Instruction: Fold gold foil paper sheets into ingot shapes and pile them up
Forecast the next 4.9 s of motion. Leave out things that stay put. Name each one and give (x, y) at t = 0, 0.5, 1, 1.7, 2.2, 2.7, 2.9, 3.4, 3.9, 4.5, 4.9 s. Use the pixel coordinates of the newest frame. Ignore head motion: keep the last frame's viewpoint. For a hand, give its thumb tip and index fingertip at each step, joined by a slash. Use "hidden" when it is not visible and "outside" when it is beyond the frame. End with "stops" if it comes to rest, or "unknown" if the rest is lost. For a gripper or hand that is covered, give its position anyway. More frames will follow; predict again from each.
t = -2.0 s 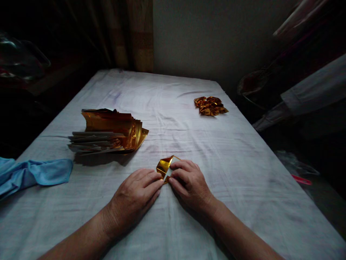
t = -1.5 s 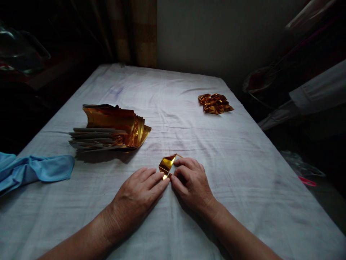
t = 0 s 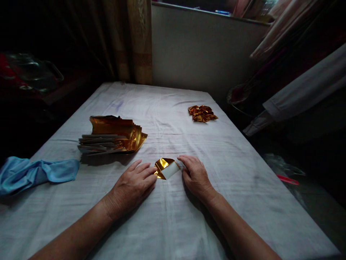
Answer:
folded gold foil ingot: (168, 168) (166, 168) (168, 167) (163, 168) (164, 168) (163, 167) (164, 166) (164, 167) (164, 165) (164, 166) (160, 167)
left hand: (155, 181)/(157, 180) (159, 178)/(157, 179) (163, 175)/(158, 174) (158, 178)/(156, 173) (160, 183)/(161, 171) (159, 181)/(161, 169) (159, 180)/(162, 171) (163, 179)/(161, 171) (161, 176)/(160, 174) (158, 182)/(162, 170) (149, 177)/(149, 162)
right hand: (186, 170)/(177, 160) (183, 174)/(174, 170) (184, 173)/(174, 168) (173, 175)/(169, 174) (174, 172)/(170, 173) (172, 178)/(168, 174) (171, 183)/(166, 175) (171, 177)/(168, 176) (171, 175)/(169, 174) (173, 181)/(166, 172) (171, 180)/(167, 174)

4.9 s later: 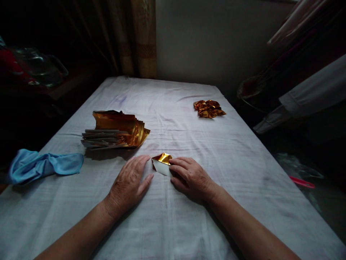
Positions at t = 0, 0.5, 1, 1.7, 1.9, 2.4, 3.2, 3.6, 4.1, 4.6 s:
left hand: (150, 174)/(151, 158) (153, 175)/(157, 164) (155, 174)/(158, 167) (158, 176)/(162, 166) (158, 176)/(164, 168) (161, 174)/(164, 167) (162, 172)/(163, 168) (164, 171)/(164, 169) (166, 172)/(163, 174) (166, 172)/(164, 174)
right hand: (173, 177)/(168, 171) (173, 179)/(168, 173) (174, 174)/(168, 172) (174, 173)/(168, 170) (178, 176)/(168, 171) (175, 176)/(166, 167) (179, 179)/(165, 170) (171, 173)/(167, 171) (174, 171)/(171, 172) (173, 169)/(172, 169)

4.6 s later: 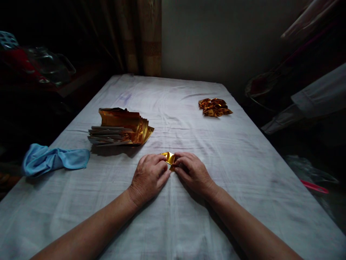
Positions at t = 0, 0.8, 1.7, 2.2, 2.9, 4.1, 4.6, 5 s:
folded gold foil ingot: (170, 160) (171, 160) (169, 159) (169, 160) (166, 163) (168, 169) (169, 168) (170, 166)
left hand: (169, 170)/(167, 172) (169, 168)/(170, 164) (169, 172)/(173, 171) (162, 174)/(170, 174) (153, 165)/(160, 153) (159, 173)/(160, 174) (162, 172)/(161, 173) (162, 170)/(162, 170)
right hand: (177, 167)/(175, 167) (176, 167)/(173, 166) (178, 166)/(174, 166) (178, 167)/(174, 166) (175, 168)/(172, 170) (177, 175)/(173, 175) (178, 171)/(174, 171) (178, 168)/(176, 170)

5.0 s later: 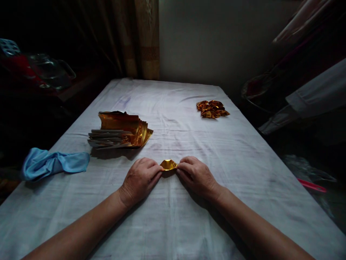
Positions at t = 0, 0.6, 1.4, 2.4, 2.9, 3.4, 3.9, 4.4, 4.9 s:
left hand: (162, 171)/(161, 171) (159, 164)/(161, 160) (161, 172)/(166, 162) (161, 179)/(165, 164) (171, 179)/(174, 163) (162, 183)/(164, 164) (160, 179)/(162, 164) (167, 172)/(168, 162) (157, 174)/(159, 167)
right hand: (178, 169)/(176, 171) (176, 163)/(177, 164) (174, 166)/(169, 158) (166, 176)/(167, 156) (172, 176)/(172, 158) (172, 176)/(173, 158) (163, 175)/(163, 158) (168, 173)/(169, 157) (171, 173)/(169, 161)

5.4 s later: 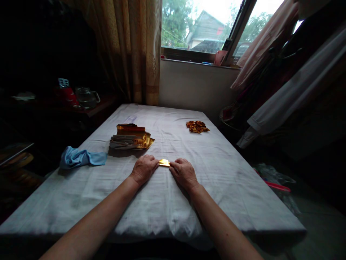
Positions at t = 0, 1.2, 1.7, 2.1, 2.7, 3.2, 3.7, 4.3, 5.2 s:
folded gold foil ingot: (164, 162) (166, 164) (166, 164) (166, 165) (165, 164) (166, 163) (168, 162) (204, 136) (205, 128)
left hand: (158, 164)/(157, 165) (159, 160)/(156, 165) (158, 161)/(156, 165) (159, 162)/(157, 165) (158, 161)/(155, 165) (158, 160)/(155, 166) (161, 160)/(157, 166) (158, 151)/(154, 159) (158, 150)/(154, 160)
right hand: (171, 167)/(169, 165) (173, 164)/(170, 163) (173, 164)/(169, 164) (172, 163)/(169, 164) (172, 162)/(170, 164) (174, 162)/(172, 165) (173, 162)/(171, 164) (210, 141)/(208, 142) (211, 133)/(211, 134)

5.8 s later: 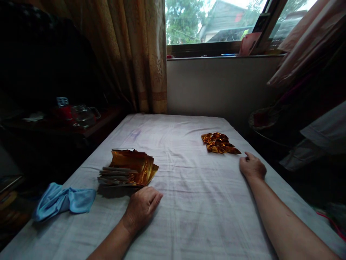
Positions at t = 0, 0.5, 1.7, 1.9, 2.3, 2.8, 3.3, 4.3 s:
gold foil sheet: hidden hidden (134, 163) (141, 165) (158, 171) (144, 150) (190, 174) (191, 176)
gold foil sheet: hidden hidden hidden hidden (152, 185) (152, 191) (154, 183) (140, 176)
left hand: (161, 194)/(156, 204) (150, 194)/(148, 207) (118, 183)/(123, 194) (121, 185)/(125, 196) (135, 189)/(137, 185) (127, 185)/(132, 181) (146, 187)/(148, 188) (110, 169)/(115, 161)
right hand: (244, 157)/(244, 152) (210, 162)/(208, 158) (139, 172)/(139, 175) (154, 172)/(153, 173) (174, 175)/(172, 175) (158, 151)/(157, 150) (201, 185)/(198, 182) (199, 190)/(196, 188)

